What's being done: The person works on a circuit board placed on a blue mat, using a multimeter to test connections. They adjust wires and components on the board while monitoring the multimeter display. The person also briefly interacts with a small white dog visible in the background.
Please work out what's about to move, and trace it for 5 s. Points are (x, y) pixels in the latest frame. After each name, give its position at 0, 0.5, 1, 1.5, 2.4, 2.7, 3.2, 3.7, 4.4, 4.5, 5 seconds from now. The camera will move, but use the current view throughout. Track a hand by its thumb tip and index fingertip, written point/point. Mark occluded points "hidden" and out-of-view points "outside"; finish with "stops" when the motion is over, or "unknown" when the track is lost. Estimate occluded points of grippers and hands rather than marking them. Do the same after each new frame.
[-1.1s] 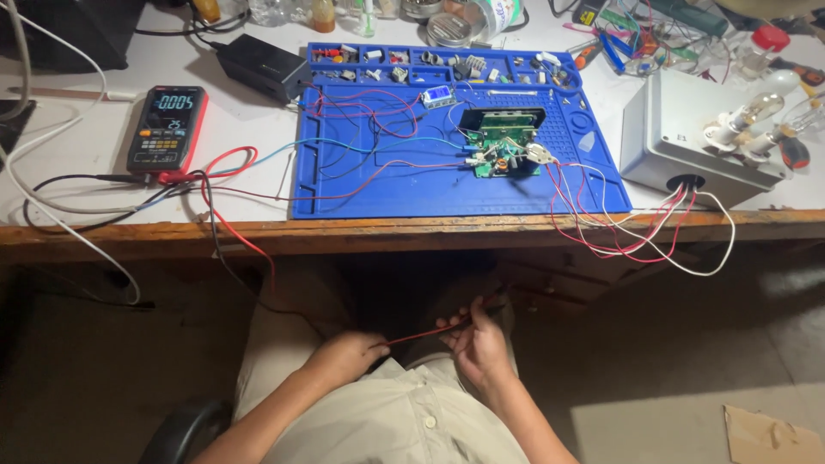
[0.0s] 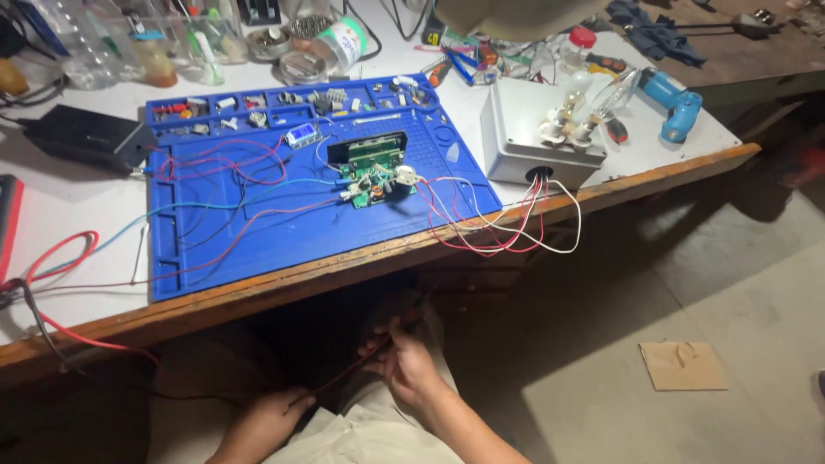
red and black multimeter test probes: (400, 325) (408, 318) (381, 330) (368, 336) (365, 338) (360, 337) (358, 339) (357, 341) (364, 341) (364, 345) (371, 340)
left hand: (313, 400)/(316, 402) (311, 398)/(315, 403) (309, 398)/(311, 406) (306, 397)/(313, 400) (312, 397)/(317, 398) (318, 395)/(319, 390) (319, 396)/(322, 392) (319, 394)/(319, 389) (365, 197)/(367, 172) (373, 176)/(370, 155) (416, 168)/(424, 134)
right hand: (396, 317)/(377, 331) (401, 314)/(380, 326) (364, 341)/(356, 358) (358, 352)/(351, 365) (353, 360)/(348, 372) (343, 363)/(345, 387) (338, 367)/(343, 394) (338, 369)/(343, 395) (355, 363)/(350, 376) (354, 366)/(354, 384) (360, 355)/(354, 366)

